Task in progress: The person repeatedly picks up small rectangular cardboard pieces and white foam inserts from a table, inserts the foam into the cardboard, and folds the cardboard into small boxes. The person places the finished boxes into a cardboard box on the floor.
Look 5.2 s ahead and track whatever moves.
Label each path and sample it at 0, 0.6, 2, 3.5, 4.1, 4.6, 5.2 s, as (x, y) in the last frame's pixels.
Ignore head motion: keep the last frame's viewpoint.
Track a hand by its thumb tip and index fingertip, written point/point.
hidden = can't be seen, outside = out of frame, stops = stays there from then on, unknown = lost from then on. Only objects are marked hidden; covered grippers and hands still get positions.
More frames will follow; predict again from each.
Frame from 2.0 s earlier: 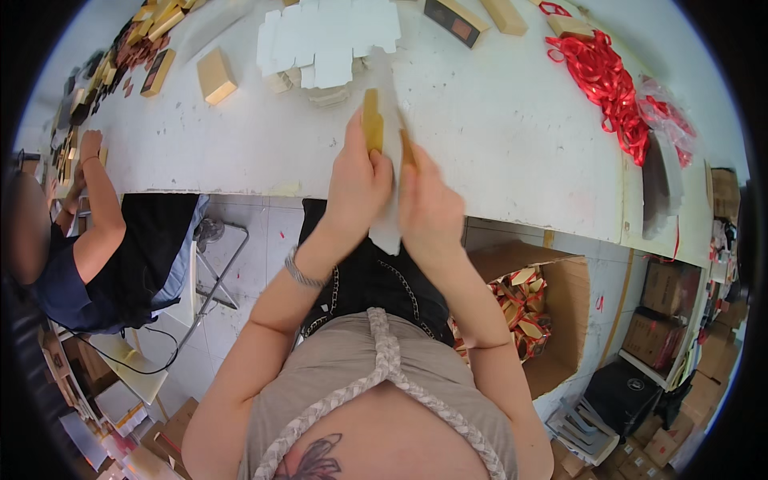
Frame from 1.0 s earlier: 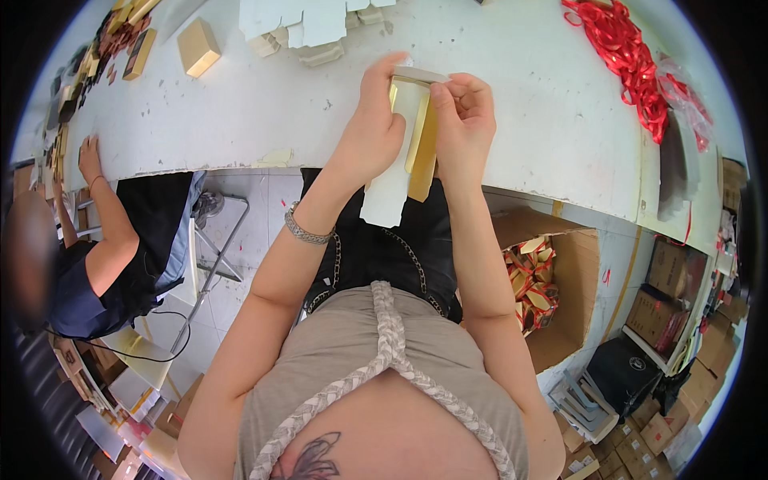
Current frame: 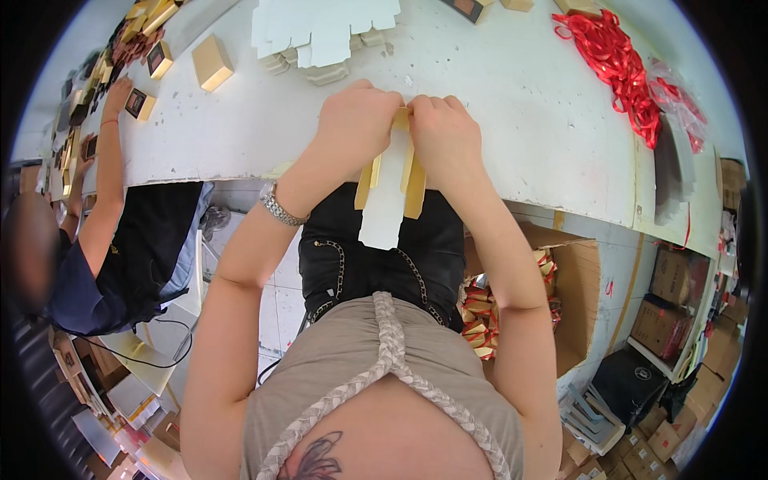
gold and white cardboard box blank: (394, 166) (398, 109) (408, 158) (416, 175) hidden hidden hidden
gold and white cardboard box blank: (326, 17) (326, 17) (326, 17) (326, 17) (329, 12) (382, 84) (415, 131)
left hand: (384, 116)/(393, 110) (361, 103)/(359, 83) (388, 125)/(391, 107) (400, 130)/(413, 113) (260, 60)/(250, 41) (330, 94)/(317, 52) (389, 152)/(378, 128)
right hand: (416, 121)/(420, 115) (391, 132)/(394, 120) (421, 113)/(418, 109) (422, 139)/(424, 130) (390, 7)/(402, 21) (428, 124)/(437, 74) (433, 137)/(431, 121)

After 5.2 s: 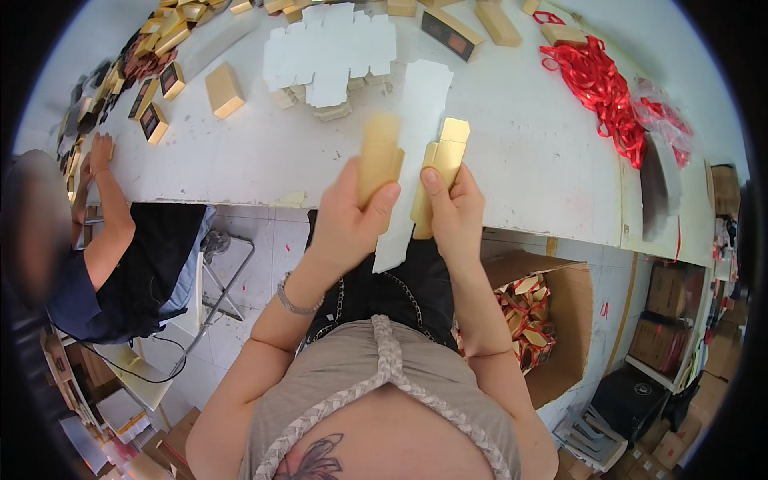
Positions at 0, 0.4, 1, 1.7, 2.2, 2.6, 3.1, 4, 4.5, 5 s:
gold and white cardboard box blank: (410, 166) (384, 161) (416, 164) (401, 174) (404, 187) (401, 187) (400, 193) (383, 203) (396, 166) (405, 167)
left hand: (386, 185)/(378, 163) (365, 173)/(356, 131) (395, 198)/(386, 147) (378, 168)/(386, 122) (385, 166)/(396, 136) (385, 165)/(394, 132) (388, 168)/(401, 138) (384, 155)/(389, 144) (350, 162)/(347, 138) (384, 164)/(388, 121)
right hand: (426, 171)/(425, 156) (398, 182)/(406, 164) (420, 162)/(420, 144) (420, 161)/(415, 140) (430, 155)/(421, 141) (419, 163)/(437, 126) (421, 163)/(428, 127) (415, 168)/(410, 163) (390, 197)/(390, 187) (419, 164)/(428, 132)

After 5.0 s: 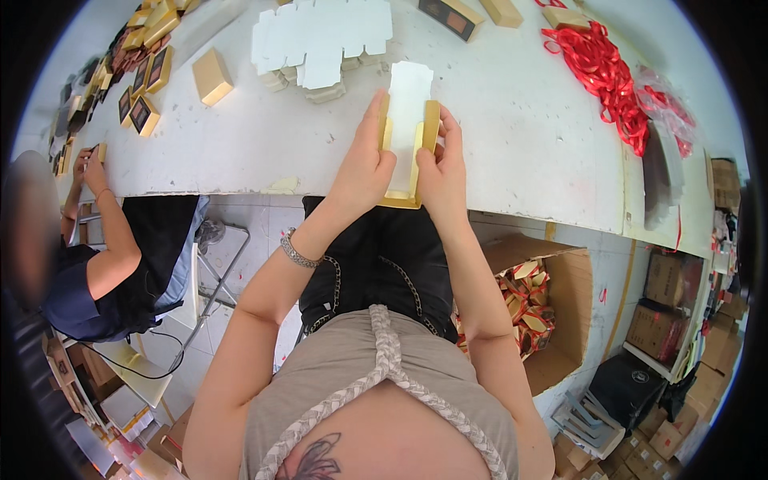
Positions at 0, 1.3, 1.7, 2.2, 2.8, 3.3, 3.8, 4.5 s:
gold and white cardboard box blank: (406, 150) (400, 193) (397, 195) hidden hidden hidden hidden hidden
gold and white cardboard box blank: (322, 32) (322, 32) (322, 32) (322, 32) (338, 33) (345, 22) (374, 138) (410, 155)
left hand: (383, 147)/(387, 102) (391, 162)/(407, 137) (400, 149)/(409, 131) (147, 18)/(141, 17) (287, 60)/(267, 52) (285, 61)/(259, 53) (338, 111)/(327, 81) (395, 180)/(380, 146)
right hand: (420, 146)/(430, 113) (416, 163)/(418, 155) (426, 164)/(423, 155) (392, 40)/(420, 28) (406, 24)/(405, 27) (405, 5)/outside (420, 182)/(439, 142) (423, 158)/(426, 145)

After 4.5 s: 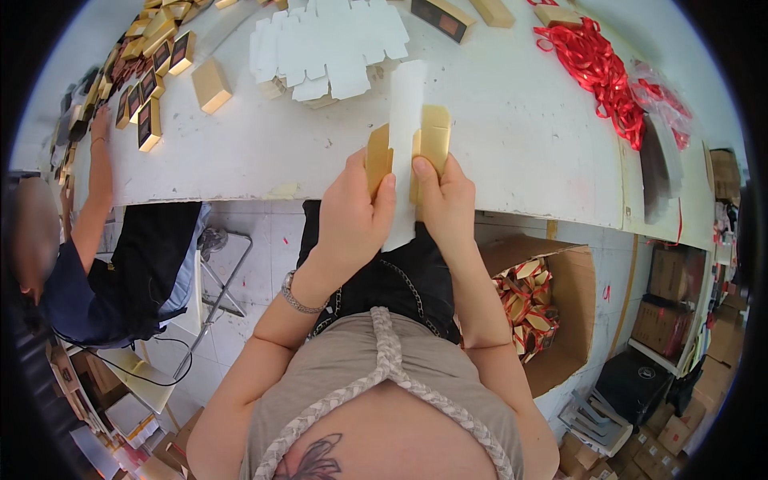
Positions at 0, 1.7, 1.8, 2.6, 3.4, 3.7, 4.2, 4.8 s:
gold and white cardboard box blank: (404, 156) (390, 176) (387, 180) (373, 198) (378, 157) (396, 156) (400, 188) (403, 190)
left hand: (391, 182)/(375, 149) (376, 161)/(391, 124) (378, 159)/(390, 129) (367, 146)/(377, 134) (352, 153)/(353, 130) (376, 161)/(373, 109) (390, 162)/(387, 138) (387, 167)/(388, 140)
right hand: (418, 159)/(421, 146) (413, 140)/(421, 120) (411, 142)/(412, 122) (406, 154)/(405, 148) (397, 191)/(388, 178) (410, 157)/(423, 119) (420, 142)/(417, 139) (426, 151)/(409, 137)

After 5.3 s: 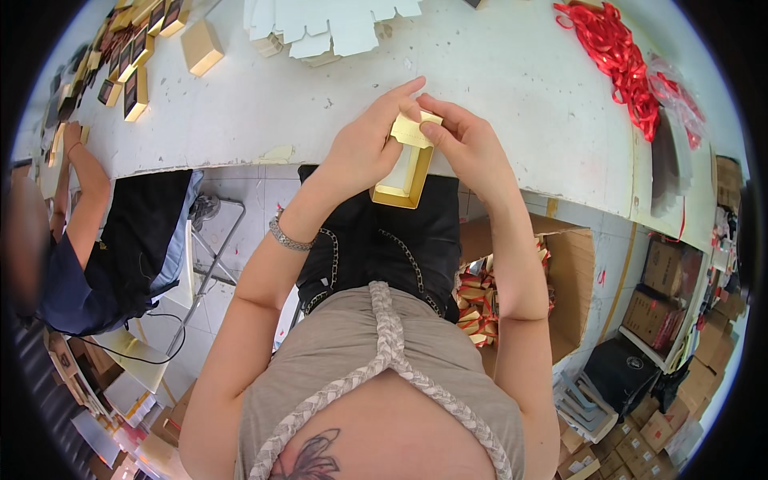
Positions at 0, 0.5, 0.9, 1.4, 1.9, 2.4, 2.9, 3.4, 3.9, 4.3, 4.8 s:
gold and white cardboard box blank: (347, 12) (347, 12) (347, 12) outside (357, 45) (387, 92) (414, 118) (394, 116) (400, 121) (399, 129) (399, 148)
left hand: (397, 135)/(412, 106) (395, 118)/(392, 107) (393, 119)/(397, 104) outside/(131, 5) (319, 68)/(315, 34) (362, 101)/(351, 80) (392, 157)/(387, 115) (368, 132)/(357, 77) (375, 141)/(372, 73) (380, 136)/(387, 83) (387, 127)/(395, 85)
right hand: (428, 119)/(417, 111) (428, 129)/(424, 124) (422, 133)/(418, 124) outside (419, 92)/(431, 49) (470, 119)/(428, 93) (412, 130)/(419, 117) (418, 134)/(428, 111) (426, 146)/(447, 96) (423, 132)/(419, 91) (434, 100)/(431, 92)

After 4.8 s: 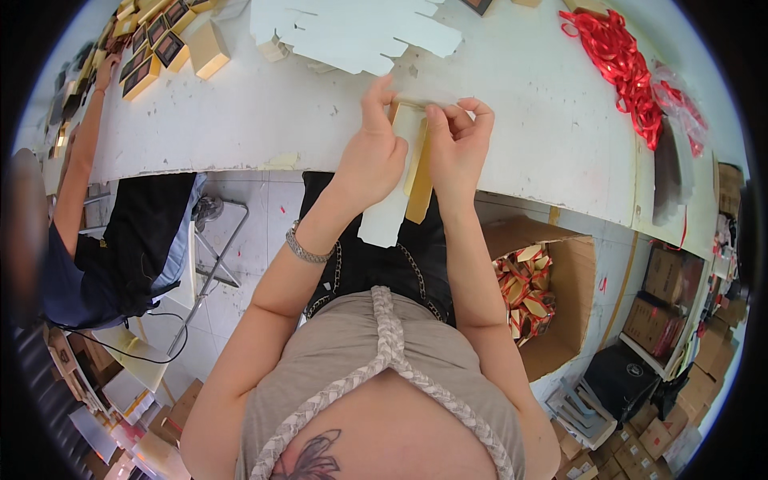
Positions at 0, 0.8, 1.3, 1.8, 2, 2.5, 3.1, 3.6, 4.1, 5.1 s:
gold and white cardboard box blank: (404, 158) (400, 151) (387, 160) (389, 164) (391, 118) (402, 126) (406, 157) (412, 165) (408, 171) hidden
left hand: (392, 135)/(401, 93) (382, 135)/(399, 99) (386, 125)/(404, 100) (393, 104)/(395, 89) (370, 111)/(367, 92) (379, 130)/(378, 72) (388, 127)/(401, 103) (392, 129)/(413, 109) (393, 137)/(411, 100) outside
right hand: (439, 108)/(436, 100) (444, 116)/(427, 89) (418, 120)/(417, 108) (418, 122)/(416, 108) (402, 145)/(401, 127) (430, 138)/(444, 97) (430, 112)/(425, 105) (435, 120)/(430, 119) (425, 140)/(427, 128) (443, 47)/(465, 30)

